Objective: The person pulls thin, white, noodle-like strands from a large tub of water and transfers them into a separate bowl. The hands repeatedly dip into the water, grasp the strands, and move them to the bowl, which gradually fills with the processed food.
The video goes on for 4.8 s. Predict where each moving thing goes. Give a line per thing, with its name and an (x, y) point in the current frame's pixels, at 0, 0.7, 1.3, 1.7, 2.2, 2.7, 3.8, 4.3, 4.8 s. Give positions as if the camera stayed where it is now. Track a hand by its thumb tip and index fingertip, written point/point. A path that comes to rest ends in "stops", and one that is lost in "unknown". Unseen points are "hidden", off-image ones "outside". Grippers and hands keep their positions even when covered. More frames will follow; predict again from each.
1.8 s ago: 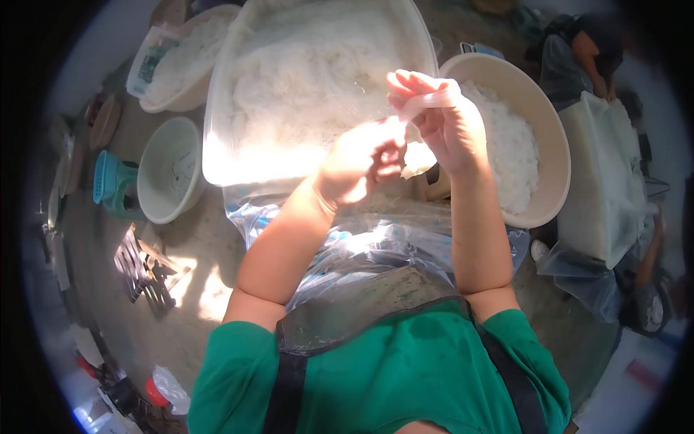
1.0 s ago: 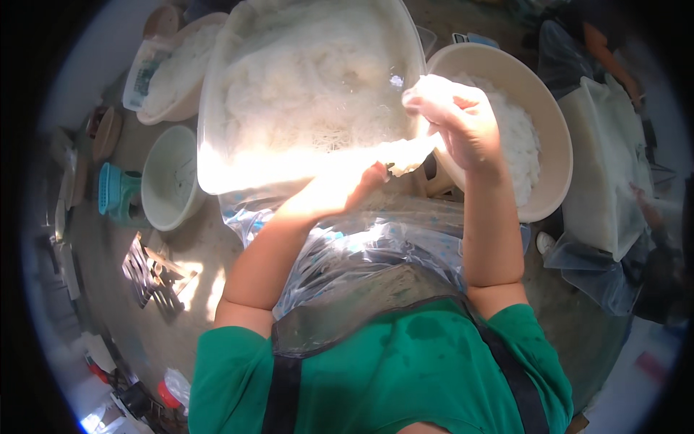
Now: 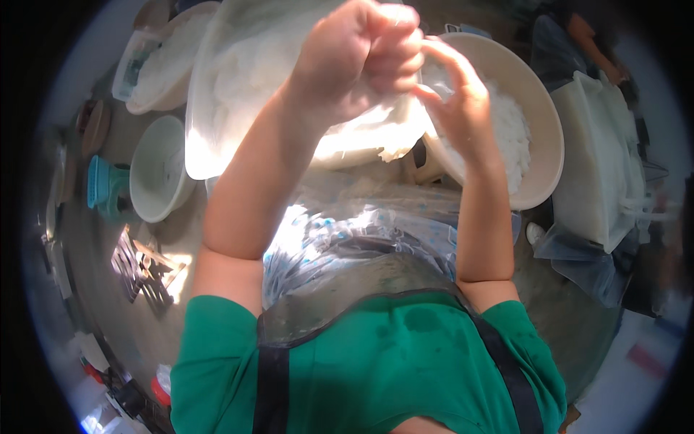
white noodle strand bunch: (423, 63) (370, 89) (373, 88) (420, 91) (445, 80) (502, 69) (325, 80) (343, 91) (342, 101)
left hand: (389, 13)/(374, 32) (400, 105)/(399, 113) (359, 74)/(364, 72) (374, 121)/(388, 124) (408, 129)/(415, 124) (344, 126)/(339, 126) (266, 99)/(269, 106) (275, 97)/(272, 105) (294, 90)/(309, 107)
right hand: (411, 89)/(424, 47) (396, 69)/(375, 63) (374, 91)/(370, 91) (476, 62)/(458, 55) (495, 43)/(486, 42) (487, 74)/(490, 57) (383, 45)/(370, 37) (354, 81)/(357, 82) (342, 89)/(350, 87)

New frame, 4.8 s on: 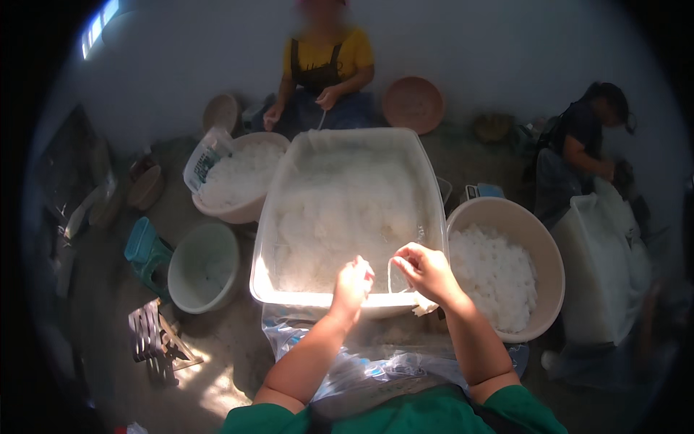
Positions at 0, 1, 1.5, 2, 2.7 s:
white noodle strand bunch: (390, 271) (416, 279) (413, 273) (421, 270) (410, 264)
left hand: (354, 257)/(364, 272) (417, 308)/(407, 305) (391, 294)/(396, 279) (410, 277)/(415, 285) (399, 263)/(399, 268)
right hand: (393, 264)/(397, 262) (413, 270)/(418, 242) (415, 259)/(416, 252) (425, 260)/(417, 254) (421, 273)/(418, 271)

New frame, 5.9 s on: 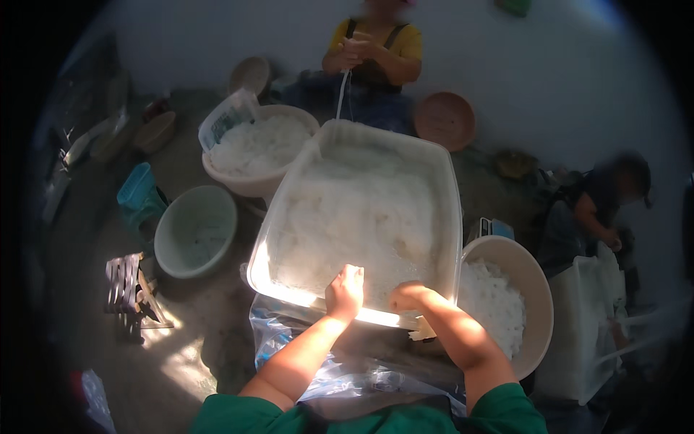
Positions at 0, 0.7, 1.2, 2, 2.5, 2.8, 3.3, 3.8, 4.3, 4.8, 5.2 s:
white noodle strand bunch: (374, 291) (423, 281) (432, 289) (447, 278) (458, 281) (440, 282) (409, 294) (457, 295) (455, 306) (383, 310) (408, 323)
left hand: (360, 270)/(355, 273) (382, 243)/(390, 265) (410, 271)/(414, 292) (419, 239)/(409, 235) (447, 292)/(447, 304) (430, 276)/(426, 286) (408, 253)/(408, 253) (445, 300)/(448, 294) (427, 286)/(425, 292) (363, 324)/(367, 319) (399, 332)/(406, 330)
right hand: (395, 307)/(394, 304) (447, 263)/(443, 264) (442, 262)/(440, 255) (440, 276)/(429, 265) (468, 272)/(456, 260) (437, 285)/(434, 282) (484, 277)/(474, 269) (465, 298)/(461, 290) (518, 289)/(510, 286) (397, 324)/(398, 320) (414, 351)/(408, 327)

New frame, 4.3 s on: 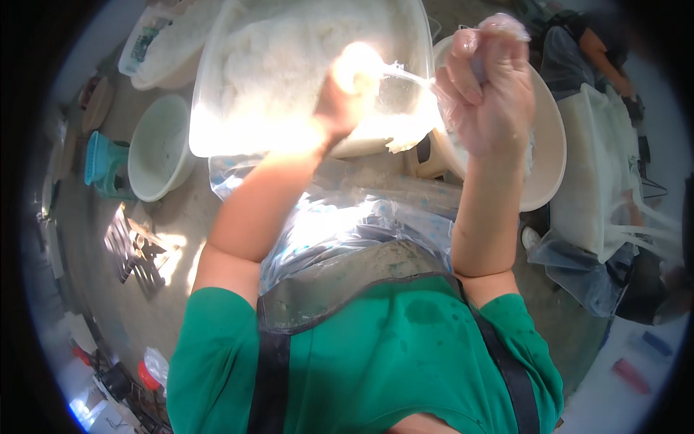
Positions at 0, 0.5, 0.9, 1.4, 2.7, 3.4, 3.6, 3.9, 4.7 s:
white noodle strand bunch: (418, 79) (342, 121) (370, 126) outside (371, 48) (416, 57) (392, 55) (420, 73) (406, 82)
left hand: (377, 67)/(379, 78) (322, 145)/(326, 138) (366, 142)/(377, 140) (235, 57)/(242, 64) (359, 71)/(373, 80) (400, 105)/(399, 90) (417, 83)/(416, 69) (396, 85)/(400, 105) (390, 120)/(387, 90)
right hand: (510, 41)/(493, 30) (366, 136)/(364, 130) (378, 159)/(366, 127) outside (375, 10)/(375, 19) (402, 41)/(396, 36) (393, 44)/(376, 43) (437, 48)/(413, 55) (417, 86)/(409, 82)

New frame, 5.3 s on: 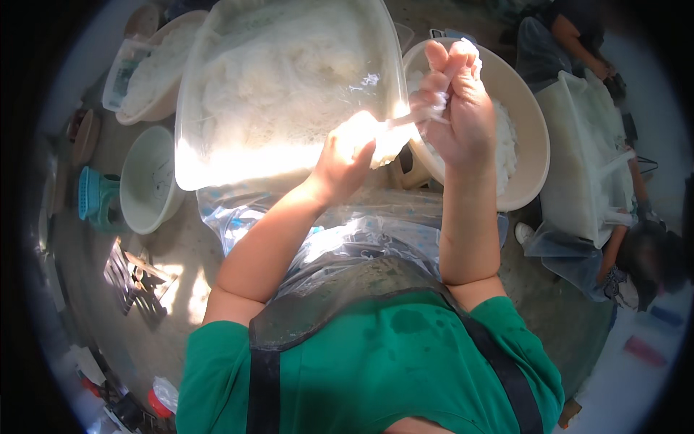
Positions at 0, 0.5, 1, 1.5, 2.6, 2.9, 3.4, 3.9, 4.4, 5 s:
white noodle strand bunch: (429, 109) (379, 104) (268, 73) (249, 124) hidden hidden hidden hidden hidden hidden
tangled white noodle clump: hidden hidden hidden hidden (339, 71) (359, 108) (339, 149) (352, 150) stops
left hand: (373, 136)/(374, 143) (336, 48)/(354, 57) (82, 86)/(84, 110) (230, 118)/(230, 125) (313, 66)/(315, 54) (333, 129)/(348, 96) (316, 171)/(324, 158) (279, 132)/(295, 134) (315, 73)/(349, 91) (305, 75)/(303, 67)
right hand: (476, 57)/(459, 54) (373, 116)/(381, 85) (368, 99)/(368, 98) (345, 129)/(333, 121) (425, 44)/(419, 38) (386, 86)/(385, 83) (370, 108)/(373, 106) (341, 117)/(342, 121) (340, 100)/(336, 97) (331, 80)/(319, 68)

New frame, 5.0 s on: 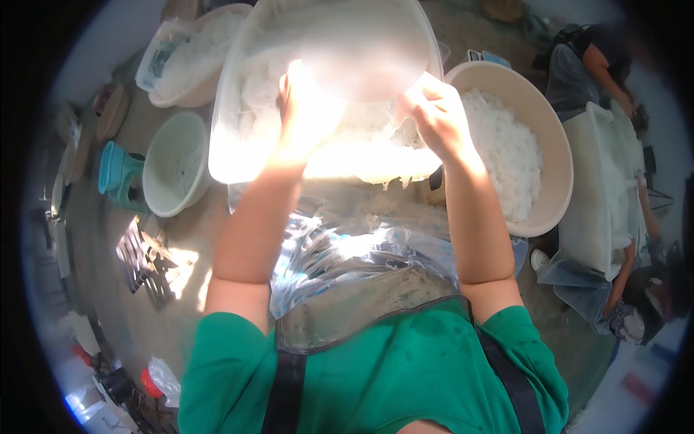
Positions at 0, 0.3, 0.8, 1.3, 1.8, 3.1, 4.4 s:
white noodle strand bunch: (393, 124) (396, 103) (393, 98) (514, 72) (493, 104) (408, 124) (406, 95)
left hand: (363, 85)/(360, 76) (403, 113)/(407, 124) (387, 94)/(374, 95) (381, 60)/(389, 67) (440, 112)/(448, 121) (371, 142)/(380, 153) (423, 110)/(427, 115)
right hand: (392, 94)/(378, 81) (403, 89)/(389, 89) (390, 100)/(405, 107) unknown

